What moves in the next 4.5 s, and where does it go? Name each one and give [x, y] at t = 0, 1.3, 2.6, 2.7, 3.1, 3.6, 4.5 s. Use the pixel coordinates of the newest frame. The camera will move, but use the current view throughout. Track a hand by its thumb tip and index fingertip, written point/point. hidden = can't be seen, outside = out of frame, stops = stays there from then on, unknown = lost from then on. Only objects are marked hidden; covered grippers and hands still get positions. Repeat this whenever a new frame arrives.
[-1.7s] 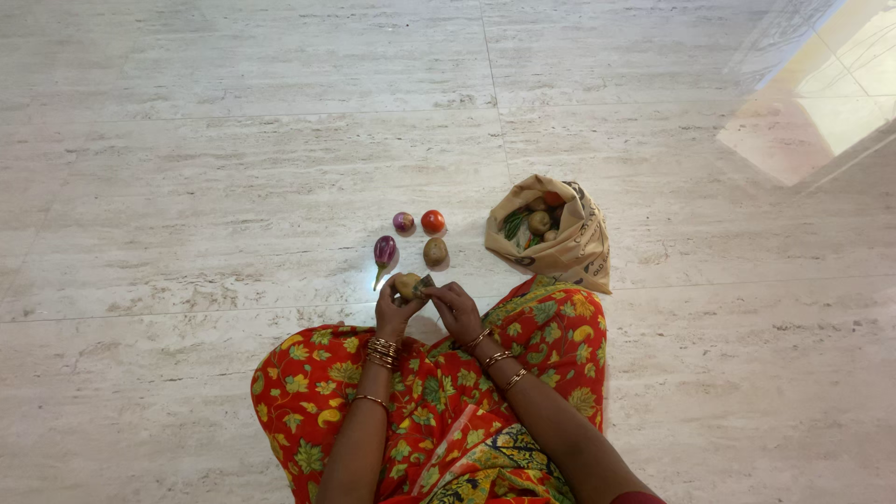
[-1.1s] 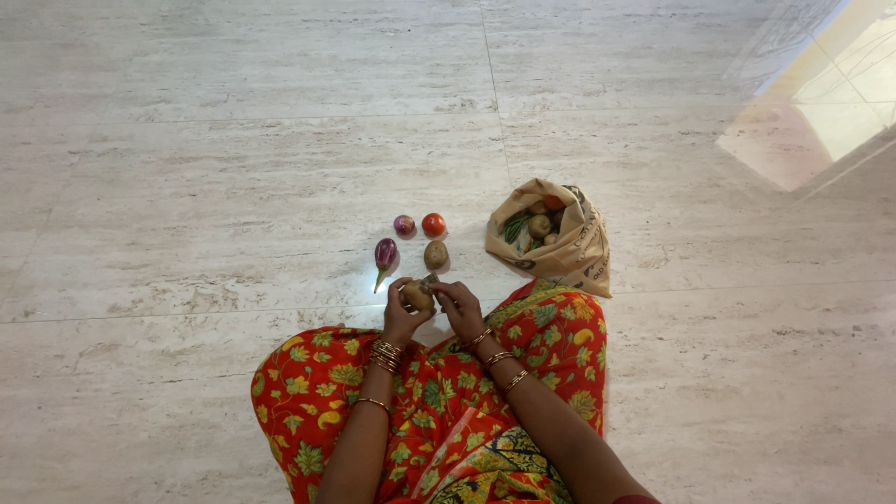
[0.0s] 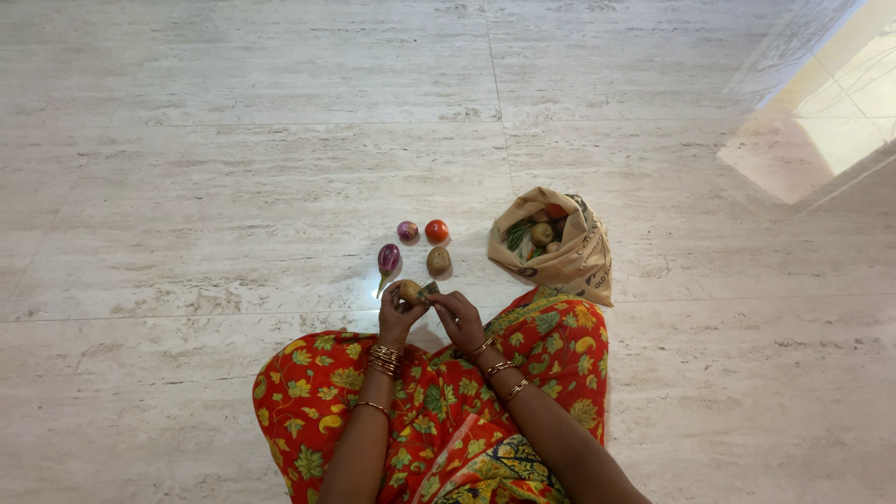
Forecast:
brown potato: [409, 291] [423, 294] [435, 301] [436, 302] [418, 282] [430, 294] [422, 292]
small dark green scrub pad: [428, 291] [439, 290] [444, 286] [446, 286] [425, 284] [438, 286] [434, 292]
left hand: [425, 304]/[403, 282] [436, 310]/[418, 284] [445, 320]/[430, 285] [447, 321]/[431, 286] [432, 300]/[411, 267] [443, 310]/[425, 281] [439, 306]/[414, 278]
right hand: [438, 306]/[431, 296] [445, 302]/[440, 294] [452, 294]/[446, 285] [452, 292]/[446, 284] [428, 298]/[425, 287] [444, 293]/[438, 285] [439, 303]/[435, 295]

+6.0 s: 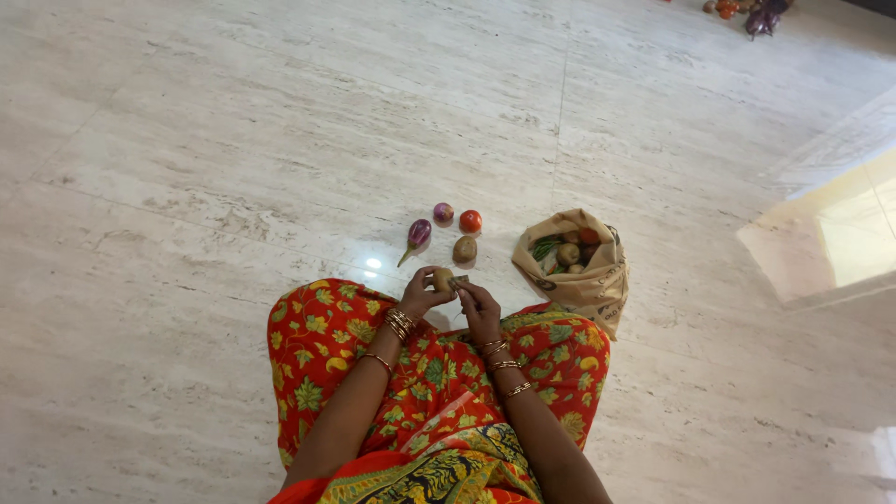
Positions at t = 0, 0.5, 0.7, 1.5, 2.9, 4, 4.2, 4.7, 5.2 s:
brown potato: [442, 280] [455, 287] [445, 276] [441, 275] [435, 280] [459, 271] [460, 270] [466, 259] [466, 259]
small dark green scrub pad: [459, 283] [470, 283] [462, 285] [450, 296] [503, 308] [479, 314] [478, 314] [476, 325] hidden
left hand: [453, 295]/[440, 268] [461, 302]/[456, 277] [452, 291]/[447, 269] [445, 285]/[439, 267] [445, 299]/[429, 265] [461, 294]/[457, 261] [462, 299]/[456, 260] [483, 283]/[467, 246] [568, 299]/[574, 299]
right hand: [462, 294]/[460, 283] [474, 292]/[471, 284] [464, 296]/[462, 286] [459, 300]/[456, 292] [508, 308]/[505, 309] [487, 316]/[484, 314] [487, 316]/[483, 315] [482, 322]/[481, 325] [473, 316]/[475, 313]

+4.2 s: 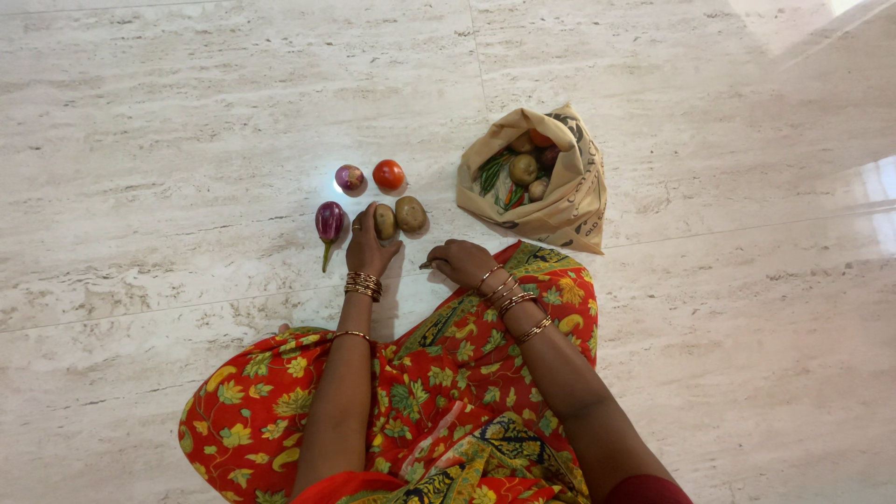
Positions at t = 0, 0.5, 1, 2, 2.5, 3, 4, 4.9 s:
small dark green scrub pad: [426, 265] [427, 272] hidden hidden hidden [418, 226] [428, 237] [448, 229]
pale pink onion: [538, 189] [538, 189] hidden hidden [534, 177] [439, 219] [359, 256] hidden
left hand: [401, 244]/[374, 202] [417, 226]/[380, 187] [522, 197]/[529, 193] [512, 201]/[509, 170] [535, 184]/[515, 157] [433, 209]/[408, 205] [357, 237]/[337, 242] [364, 306]/[326, 287]
right hand: [435, 265]/[431, 261] [433, 268]/[433, 269] [422, 257]/[423, 249] [422, 261]/[424, 253] [415, 251]/[417, 243] [419, 231]/[421, 226] [435, 236]/[436, 232] [456, 229]/[455, 227]

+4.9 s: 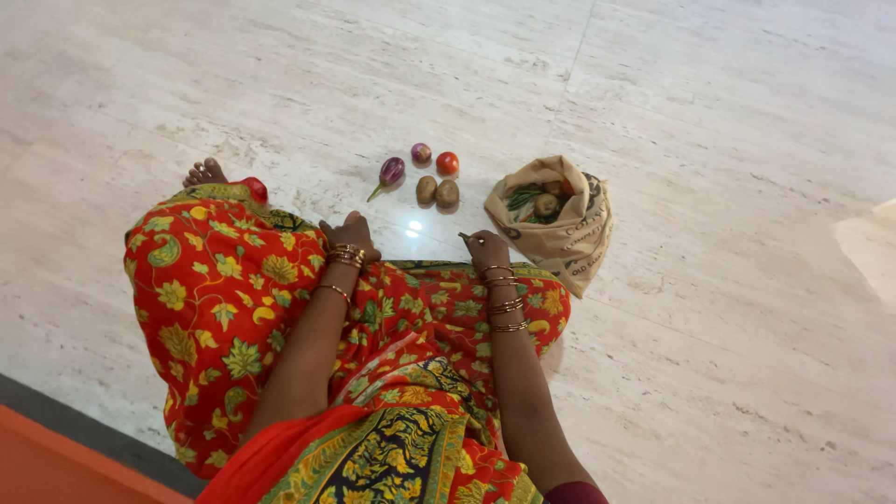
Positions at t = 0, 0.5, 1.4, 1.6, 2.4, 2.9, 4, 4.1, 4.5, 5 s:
small dark green scrub pad: [465, 237] [454, 225] [397, 229] [395, 225] [385, 216] [391, 215] [381, 202] [391, 195] stops
pale pink onion: hidden hidden [388, 236] [384, 231] [382, 225] [391, 233] [388, 208] [391, 202] stops
left hand: [373, 255]/[358, 228] [384, 258]/[368, 240] [395, 237]/[384, 231] [387, 232]/[386, 226] [385, 233]/[379, 218] [393, 246]/[389, 225] [396, 217]/[389, 200] [397, 215]/[390, 195] [405, 217]/[398, 195] [404, 208]/[396, 190]
right hand: [471, 238]/[471, 240] [462, 229]/[461, 230] [402, 232]/[403, 228] [399, 231]/[399, 226] [391, 232]/[387, 217] [401, 227]/[395, 215] [389, 219]/[382, 203] [396, 209]/[391, 196] [400, 197]/[395, 185] [395, 199]/[392, 187]

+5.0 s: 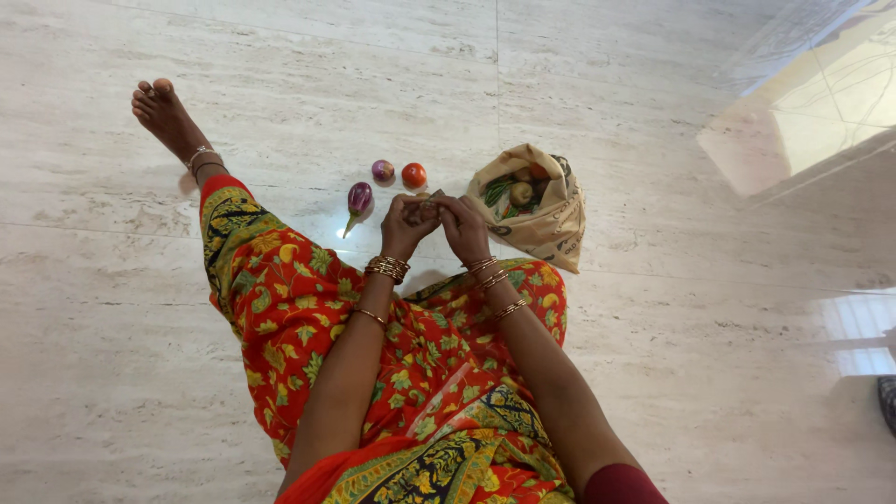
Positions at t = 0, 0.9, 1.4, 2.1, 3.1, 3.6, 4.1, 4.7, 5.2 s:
left hand: [438, 217]/[422, 201] [427, 240]/[416, 214] [443, 237]/[432, 207] [438, 227]/[427, 198] [436, 223]/[423, 195] [437, 222]/[426, 198] [435, 221]/[427, 197] stops

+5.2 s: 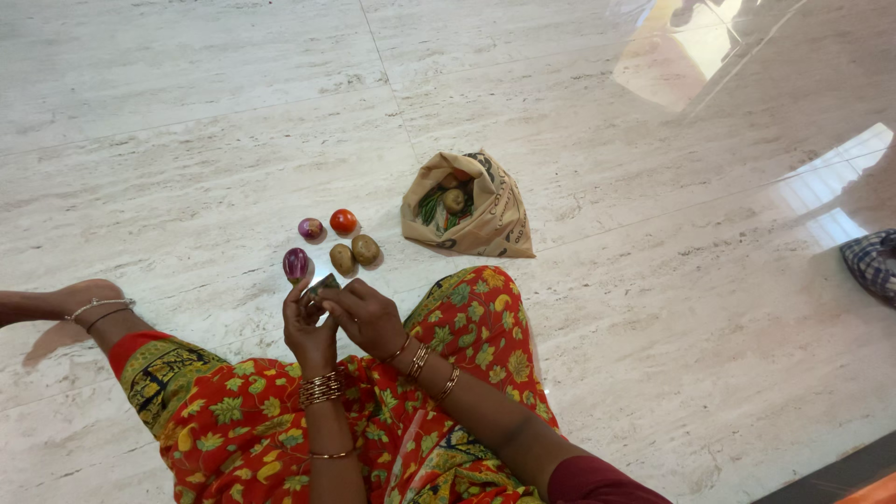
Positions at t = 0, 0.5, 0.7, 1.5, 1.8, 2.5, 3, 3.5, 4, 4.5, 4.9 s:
small dark green scrub pad: [323, 288] [333, 278] [321, 280] [324, 289] [338, 278] [330, 287] [325, 300] [336, 286] [337, 289] [333, 298] [343, 294]
pale pink onion: [315, 301] [329, 294] [321, 295] [317, 302] [328, 296] [321, 301] [326, 305] [335, 302] [334, 304] [327, 308] [336, 309]
left hand: [339, 301]/[309, 280] [346, 303]/[317, 287] [339, 297]/[312, 285] [341, 299]/[316, 289] [346, 303]/[316, 291] [342, 304]/[309, 297] [343, 303]/[315, 297] [351, 308]/[323, 293] [352, 308]/[324, 295] [345, 309]/[318, 298] [352, 314]/[324, 300]
right hand: [327, 306]/[323, 292] [343, 279]/[336, 275] [328, 297]/[324, 283] [329, 308]/[327, 295] [344, 281]/[339, 276] [341, 299]/[338, 290] [331, 315]/[327, 303] [351, 287]/[345, 285] [351, 296]/[347, 289] [339, 315]/[337, 301] [355, 296]/[344, 294]

